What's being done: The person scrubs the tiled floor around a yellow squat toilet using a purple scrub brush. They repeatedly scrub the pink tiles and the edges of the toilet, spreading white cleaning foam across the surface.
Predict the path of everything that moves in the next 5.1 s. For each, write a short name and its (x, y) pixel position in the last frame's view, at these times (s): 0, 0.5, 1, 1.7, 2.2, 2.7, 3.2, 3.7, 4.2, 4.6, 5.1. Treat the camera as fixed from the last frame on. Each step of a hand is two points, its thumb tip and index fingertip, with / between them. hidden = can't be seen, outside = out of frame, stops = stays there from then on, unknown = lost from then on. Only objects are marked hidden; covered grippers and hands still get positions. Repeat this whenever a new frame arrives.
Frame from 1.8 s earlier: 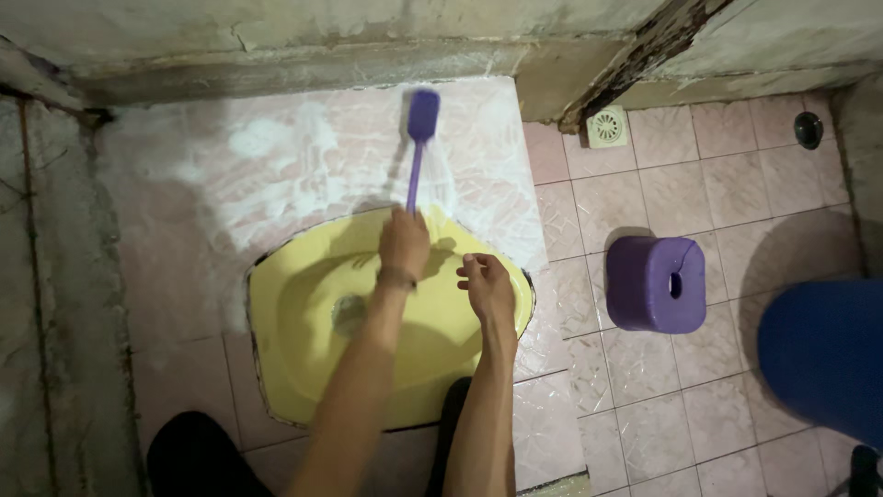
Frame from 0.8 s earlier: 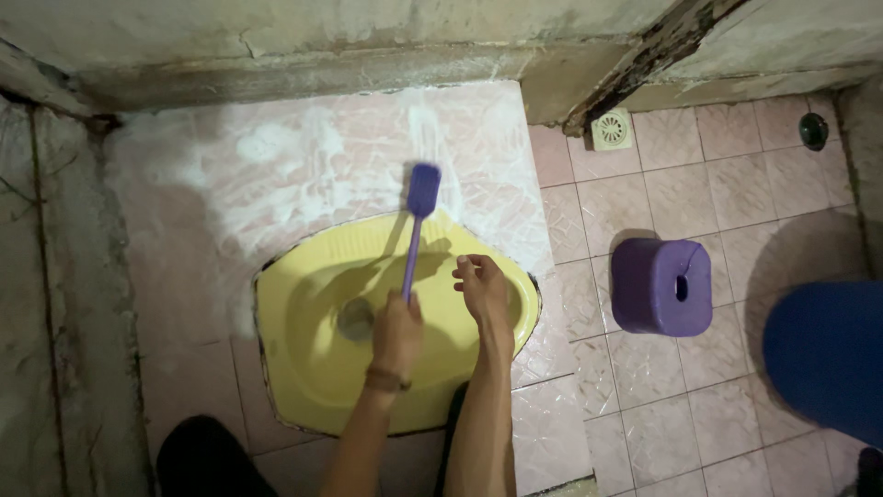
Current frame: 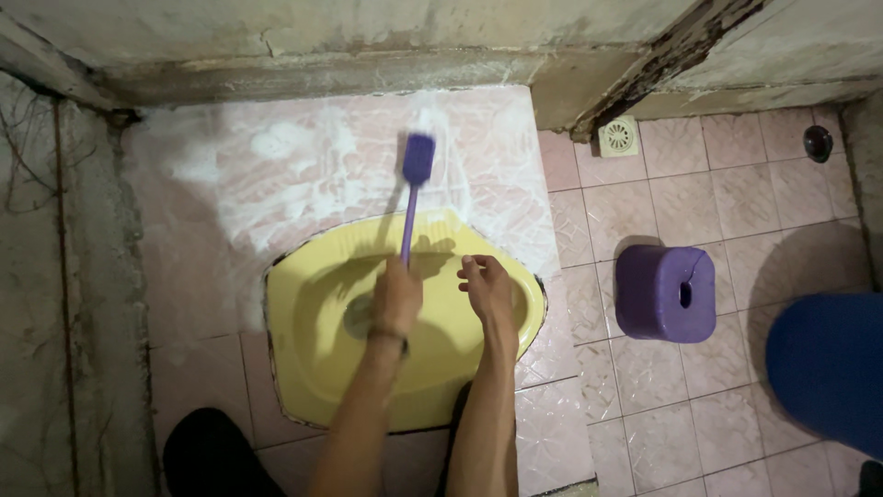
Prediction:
purple scrub brush: (413, 196) (403, 227) (393, 201) (378, 221) (368, 181) (350, 157) (341, 169) (345, 220) (346, 239) (308, 162) (308, 166)
left hand: (413, 261)/(405, 268) (405, 286)/(400, 297) (397, 264)/(391, 275) (382, 287)/(378, 300) (375, 239)/(370, 254) (358, 215)/(351, 231) (352, 225)/(346, 242) (357, 283)/(352, 299) (360, 299)/(359, 317) (322, 213)/(318, 231) (320, 222)/(316, 238)
right hand: (467, 258)/(471, 261) (464, 257)/(469, 259) (463, 257)/(467, 258) (458, 257)/(462, 257) (457, 256)/(461, 259) (454, 257)/(459, 259) (447, 257)/(452, 259) (440, 257)/(445, 260) (432, 257)/(437, 259) (415, 258)/(422, 260) (410, 257)/(418, 259)

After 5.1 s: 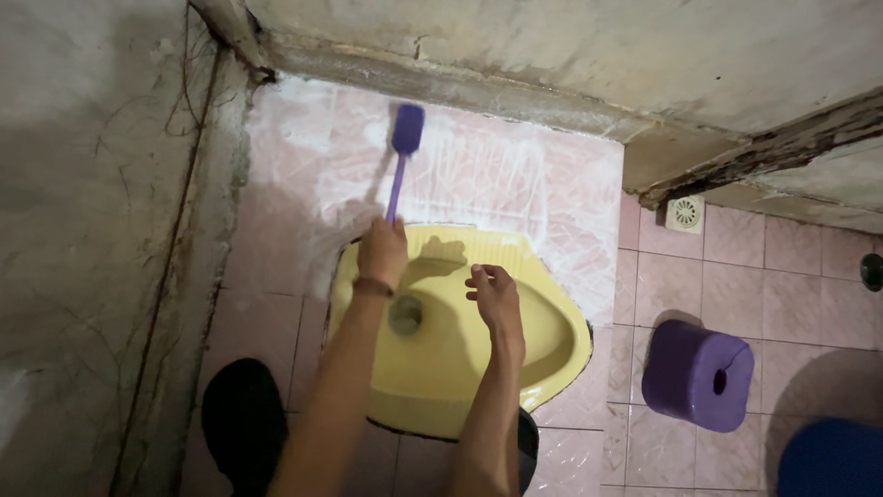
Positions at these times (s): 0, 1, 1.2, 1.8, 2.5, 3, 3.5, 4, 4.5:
purple scrub brush: (402, 164) (409, 230) (399, 151) (373, 155) (364, 155) (353, 183) (363, 241) (356, 254) (342, 198)
left hand: (400, 216)/(390, 231) (409, 287)/(403, 298) (400, 204)/(390, 219) (376, 211)/(366, 225) (371, 211)/(362, 229) (359, 236)/(351, 251) (371, 302)/(366, 317) (367, 310)/(367, 329) (356, 256)/(353, 267)
right hand: (476, 267)/(479, 271) (476, 264)/(478, 268) (475, 266)/(478, 270) (469, 265)/(473, 269) (464, 267)/(467, 269) (454, 264)/(458, 267) (448, 265)/(451, 268) stops

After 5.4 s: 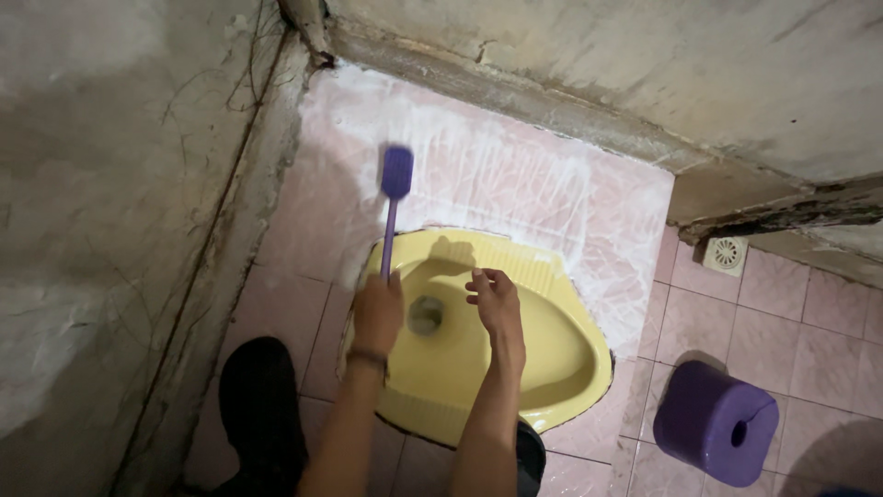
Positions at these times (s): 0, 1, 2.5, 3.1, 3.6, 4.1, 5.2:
purple scrub brush: (392, 208) (366, 141) (359, 247) (360, 225) (362, 231) (316, 222) (325, 165)
left hand: (397, 271)/(388, 287) (369, 195)/(368, 215) (368, 310)/(369, 325) (368, 288)/(370, 306) (374, 292)/(375, 308) (333, 285)/(333, 302) (338, 226)/(332, 231)
right hand: (478, 271)/(478, 274) (476, 270)/(478, 274) (459, 264)/(461, 266) (456, 264)/(458, 266) (458, 264)/(460, 266) (464, 260)/(464, 263) (455, 261)/(458, 264)

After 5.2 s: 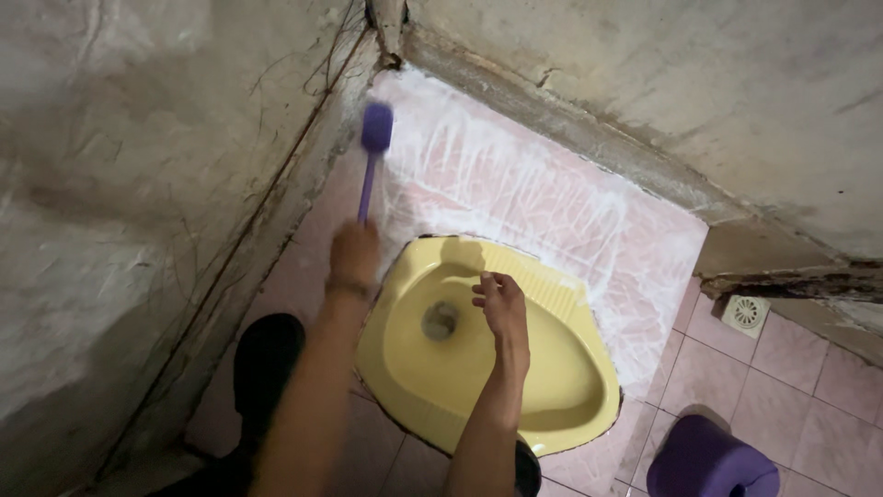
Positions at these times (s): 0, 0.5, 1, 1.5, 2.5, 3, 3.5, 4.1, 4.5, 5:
purple scrub brush: (371, 164) (371, 215) (432, 145) (395, 116) (352, 124) (399, 122) (441, 136) (482, 163) (446, 151) (444, 163)
left hand: (374, 224)/(367, 228) (372, 273)/(370, 292) (420, 192)/(412, 209) (398, 164)/(388, 183) (313, 187)/(321, 190) (342, 181)/(351, 187) (340, 181)/(348, 181) (352, 179)/(362, 181) (367, 188)/(376, 190) (389, 189)/(394, 193)
right hand: (484, 274)/(484, 277) (486, 272)/(486, 274) (489, 270)/(488, 273) (461, 247)/(461, 248) (362, 177)/(351, 194) (408, 175)/(396, 200) (436, 184)/(426, 206) (470, 204)/(453, 225) (445, 195)/(432, 221) (446, 212)/(439, 235)

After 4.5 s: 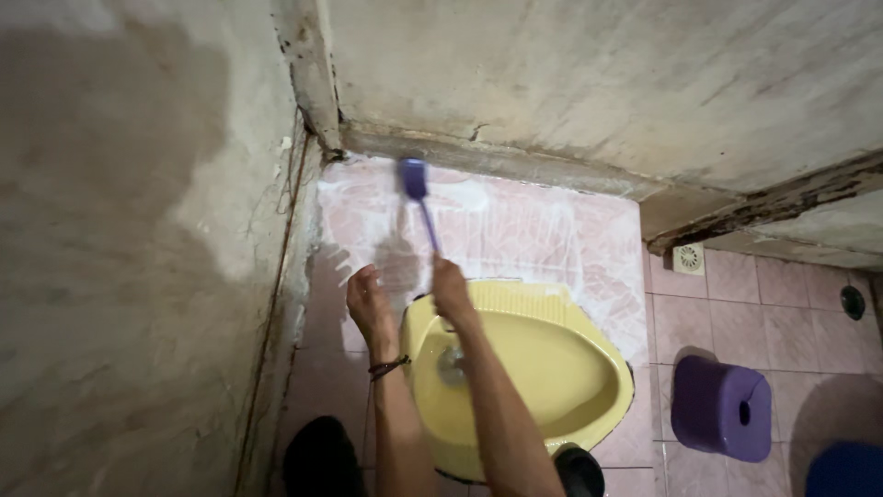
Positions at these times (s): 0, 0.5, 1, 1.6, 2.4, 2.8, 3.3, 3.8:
purple scrub brush: (425, 213) (425, 223) (436, 225) (479, 228) (579, 240) (542, 233) (529, 237) (565, 237)
left hand: (368, 272)/(374, 269) (390, 267)/(393, 267) (409, 268)/(413, 268) (424, 267)/(429, 266) (440, 268)/(442, 266) (468, 269)/(468, 268) (487, 269)/(484, 270) (489, 270)/(487, 270)
right hand: (436, 252)/(431, 279) (441, 267)/(440, 289) (449, 265)/(446, 291) (486, 270)/(479, 288) (572, 271)/(555, 294) (550, 273)/(540, 295) (539, 282)/(531, 303) (575, 282)/(566, 305)

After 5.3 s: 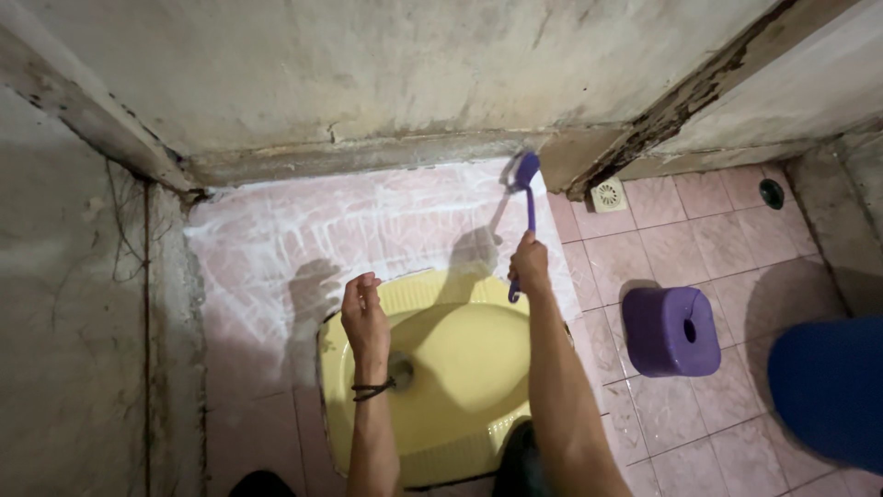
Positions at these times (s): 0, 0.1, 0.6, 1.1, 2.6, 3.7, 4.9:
purple scrub brush: (531, 204) (530, 203) (488, 202) (501, 205) (437, 215) (466, 213) (486, 210)
left hand: (366, 279)/(373, 277) (370, 279)/(377, 276) (349, 256)/(354, 256) (337, 287)/(348, 284) (348, 280)/(355, 278) (340, 281)/(351, 280) (325, 286)/(335, 282)
right hand: (529, 230)/(515, 251) (523, 225)/(511, 241) (477, 235)/(464, 256) (497, 237)/(489, 243) (434, 257)/(438, 267) (462, 253)/(461, 262) (482, 245)/(481, 256)

